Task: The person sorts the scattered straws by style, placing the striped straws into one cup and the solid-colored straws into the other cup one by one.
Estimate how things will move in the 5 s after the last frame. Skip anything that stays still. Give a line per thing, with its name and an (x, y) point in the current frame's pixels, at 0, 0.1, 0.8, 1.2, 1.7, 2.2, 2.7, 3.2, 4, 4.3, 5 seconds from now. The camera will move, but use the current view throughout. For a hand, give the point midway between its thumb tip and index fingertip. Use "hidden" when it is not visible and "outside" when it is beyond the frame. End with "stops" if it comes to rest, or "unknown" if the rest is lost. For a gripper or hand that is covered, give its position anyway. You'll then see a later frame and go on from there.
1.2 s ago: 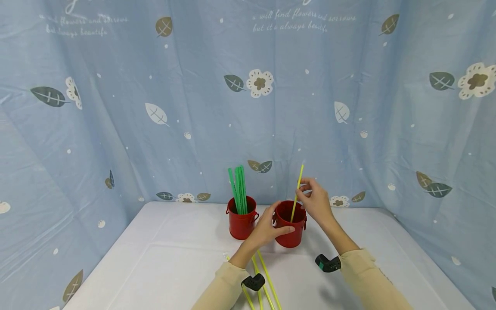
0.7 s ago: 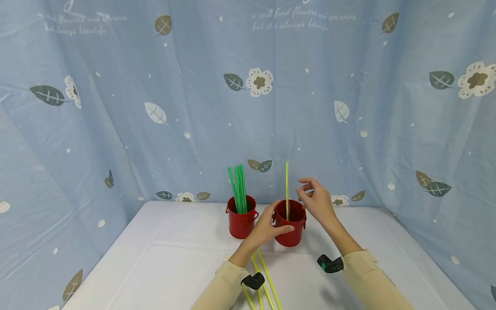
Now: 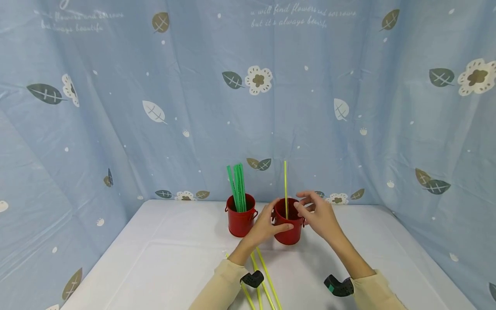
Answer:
right hand: (295, 202) (294, 205) (285, 226) (277, 241) (268, 260) (262, 273) (263, 277) (262, 277) (266, 278) (267, 278) (269, 274)

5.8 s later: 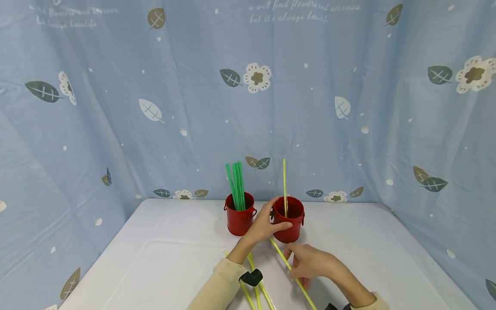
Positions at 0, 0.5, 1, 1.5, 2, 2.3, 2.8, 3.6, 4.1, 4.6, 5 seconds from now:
yellow straw: (294, 274) (303, 272) (311, 265) (313, 254) (311, 246) (312, 236) (312, 206) (312, 177) (309, 177) (298, 187) (297, 188)
right hand: (287, 273) (300, 274) (305, 263) (305, 244) (305, 228) (309, 218) (312, 194) (316, 169) (312, 169) (297, 185) (296, 189)

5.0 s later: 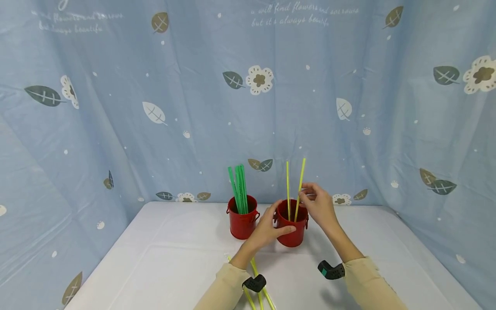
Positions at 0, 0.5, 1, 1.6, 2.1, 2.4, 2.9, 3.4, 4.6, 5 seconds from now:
yellow straw: (263, 288) (263, 288) (263, 288) (263, 288) (263, 288) (263, 288) (263, 288) (265, 288) (273, 285) (276, 283)
right hand: (299, 191) (299, 196) (294, 219) (284, 241) (275, 262) (270, 273) (263, 290) (261, 295) (267, 290) (270, 287)

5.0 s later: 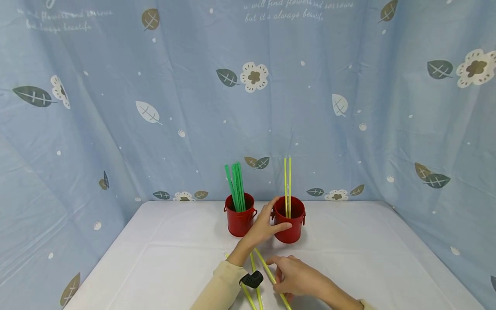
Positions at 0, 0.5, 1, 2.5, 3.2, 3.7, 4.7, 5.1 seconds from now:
yellow straw: (274, 280) (283, 282) (297, 281) (306, 233) (300, 194) (300, 174) (293, 185) (293, 187)
right hand: (268, 283) (277, 283) (292, 283) (299, 224) (299, 186) (300, 169) (291, 185) (291, 189)

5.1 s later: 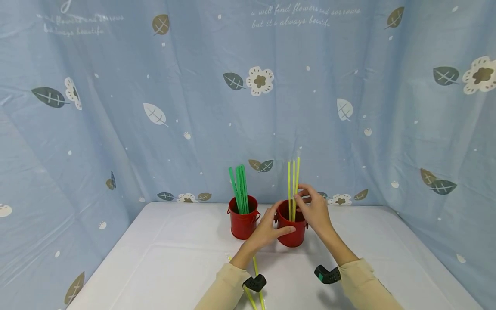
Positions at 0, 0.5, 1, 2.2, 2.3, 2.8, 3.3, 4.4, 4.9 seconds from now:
right hand: (295, 192) (295, 193) (296, 197) (278, 244) (276, 249) (265, 272) (259, 280) (258, 292) (265, 292)

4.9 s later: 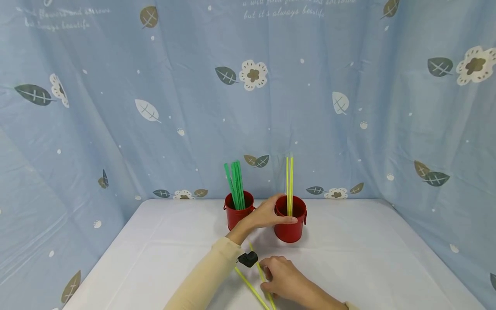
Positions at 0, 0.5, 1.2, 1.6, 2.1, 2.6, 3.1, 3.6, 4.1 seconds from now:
yellow straw: (263, 279) (269, 277) (284, 276) (293, 276) (309, 274) (318, 275) (323, 269) (322, 237) (317, 196)
yellow straw: (250, 287) (257, 287) (261, 286) stops
right hand: (262, 286) (265, 280) (278, 275) (288, 276) (304, 274) (314, 275) (320, 266) (319, 225) (317, 192)

